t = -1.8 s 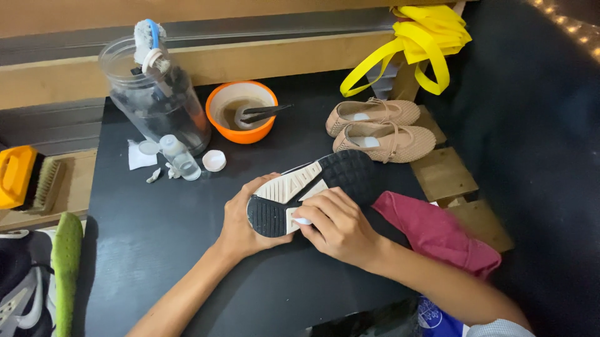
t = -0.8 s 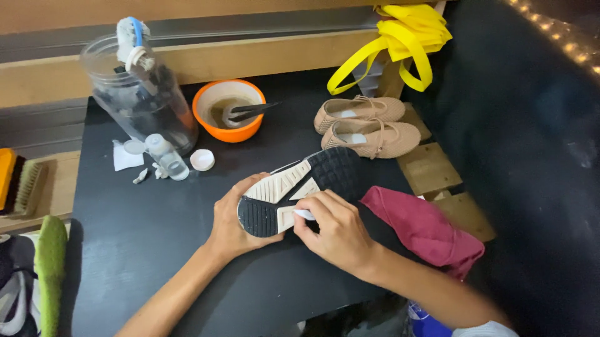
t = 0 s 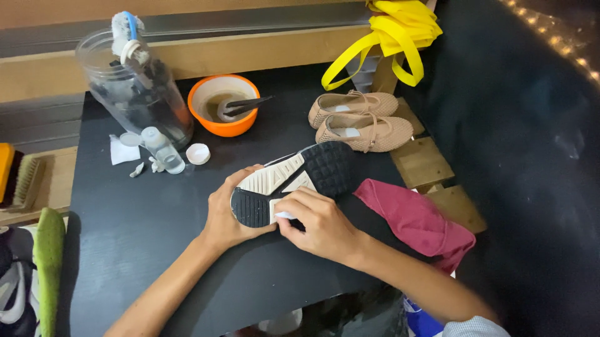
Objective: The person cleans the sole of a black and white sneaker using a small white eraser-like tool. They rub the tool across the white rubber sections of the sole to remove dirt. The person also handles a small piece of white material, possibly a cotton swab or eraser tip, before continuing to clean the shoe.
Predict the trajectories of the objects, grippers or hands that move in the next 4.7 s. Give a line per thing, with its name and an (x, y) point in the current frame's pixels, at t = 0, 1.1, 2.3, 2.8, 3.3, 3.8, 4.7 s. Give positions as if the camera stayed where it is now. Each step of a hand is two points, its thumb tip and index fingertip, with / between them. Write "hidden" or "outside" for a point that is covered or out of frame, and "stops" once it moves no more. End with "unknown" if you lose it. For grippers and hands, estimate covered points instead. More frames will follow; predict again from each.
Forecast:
small white cleaning pad: (285, 215) (274, 196) (259, 200) (266, 179) (244, 227) (241, 208) (239, 203)
right hand: (280, 213)/(273, 213) (268, 192)/(267, 192) (256, 198)/(254, 194) (257, 180)/(256, 177) (241, 223)/(238, 222) (236, 205)/(234, 202) (235, 201)/(234, 200)

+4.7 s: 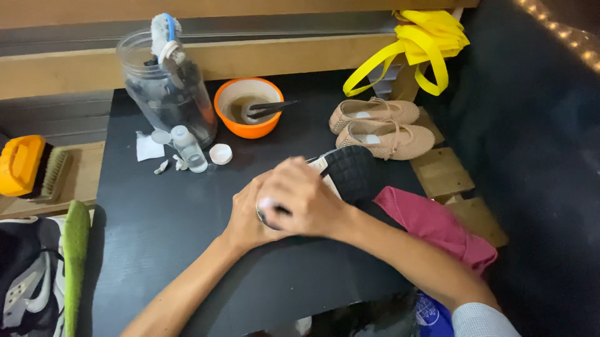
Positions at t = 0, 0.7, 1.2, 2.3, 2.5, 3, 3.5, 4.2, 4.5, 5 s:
small white cleaning pad: (265, 203) (289, 191) (301, 203) (300, 205) (339, 191) (322, 192) (344, 169) (320, 201) (319, 202) (333, 201)
left hand: (303, 219)/(279, 181) (308, 223)/(281, 175) (308, 226)/(281, 178) (310, 226)/(284, 181) (312, 225)/(284, 179) stops
right hand: (262, 202)/(261, 200) (283, 190)/(275, 188) (299, 205)/(293, 201) (298, 204)/(292, 203) (334, 191)/(328, 188) (324, 187)/(321, 189) (343, 166)/(338, 164) (320, 196)/(313, 197) (319, 198)/(313, 198) (325, 200)/(324, 201)

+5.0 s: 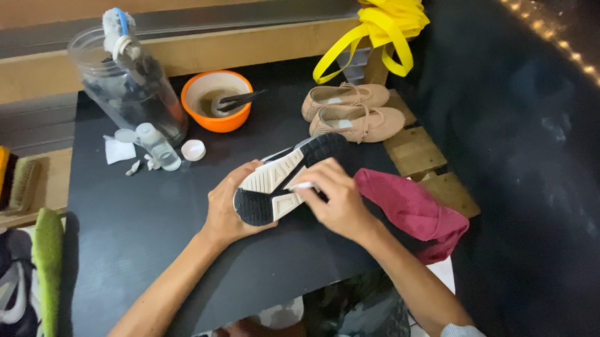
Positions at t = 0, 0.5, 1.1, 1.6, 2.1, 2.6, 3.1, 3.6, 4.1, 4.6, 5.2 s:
small white cleaning pad: (303, 185) (332, 189) (322, 182) (301, 182) (312, 172) (308, 166) (299, 180) (297, 177) (288, 188) (289, 187) (282, 195)
right hand: (296, 186)/(294, 186) (326, 189)/(323, 187) (315, 179)/(315, 181) (296, 182)/(293, 180) (302, 170)/(304, 167) (299, 163)/(300, 162) (293, 176)/(291, 174) (289, 173)/(290, 172) (280, 186)/(279, 183) (281, 185)/(279, 183) (275, 193)/(274, 192)

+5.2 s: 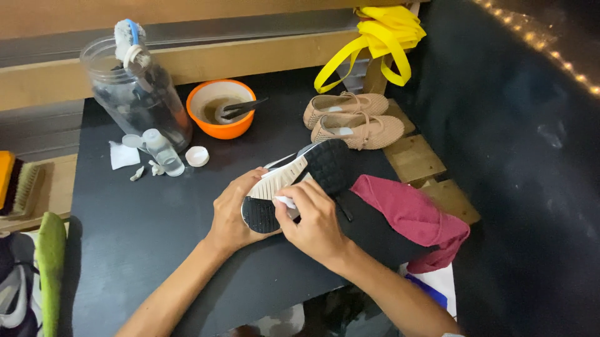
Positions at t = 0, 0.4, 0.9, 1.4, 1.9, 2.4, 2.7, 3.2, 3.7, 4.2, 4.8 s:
black and white sneaker: (294, 183) (294, 186) (294, 187) (288, 194) (288, 195) (290, 194) (290, 194) (291, 195) (292, 197) (300, 194) (301, 203)
small white cleaning pad: (286, 201) (287, 203) (279, 186) (290, 170) (289, 171) (295, 169) (291, 169) (295, 169) (300, 180) (300, 200) (288, 196)
left hand: (293, 219)/(264, 179) (291, 221)/(264, 180) (290, 218)/(265, 180) (290, 224)/(263, 184) (290, 223)/(264, 182) (291, 222)/(264, 182) (292, 228)/(265, 182) (291, 227)/(264, 182) (271, 224)/(267, 187) (286, 203)/(290, 197) (278, 195)/(287, 186)
right hand: (279, 199)/(278, 197) (277, 201)/(279, 200) (274, 185)/(276, 187) (281, 167)/(282, 167) (282, 169)/(282, 168) (289, 168)/(288, 163) (289, 167)/(282, 160) (297, 168)/(285, 158) (297, 179)/(285, 172) (292, 199)/(294, 186) (289, 191)/(287, 187)

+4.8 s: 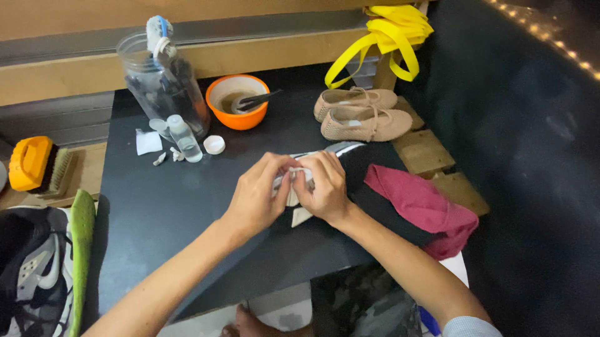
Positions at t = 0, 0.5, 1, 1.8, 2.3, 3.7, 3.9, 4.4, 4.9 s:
black and white sneaker: (309, 183) (320, 193) (324, 194) (309, 190) stops
small white cleaning pad: (297, 174) (297, 180) (288, 185) (295, 142) (304, 113) (272, 78) stops
left hand: (288, 174)/(296, 165) (283, 180)/(287, 177) (276, 189)/(274, 186) (281, 144)/(283, 141) (288, 115)/(288, 113) (255, 85)/(259, 83) (249, 79)/(257, 76) (259, 80)/(265, 73) (262, 75)/(261, 75)
right hand: (298, 169)/(296, 167) (298, 179)/(297, 176) (294, 189)/(296, 186) (297, 150)/(301, 144) (300, 119)/(300, 119) (271, 75)/(267, 75) (272, 74)/(270, 75) (272, 73)/(272, 73) (275, 73)/(275, 74)

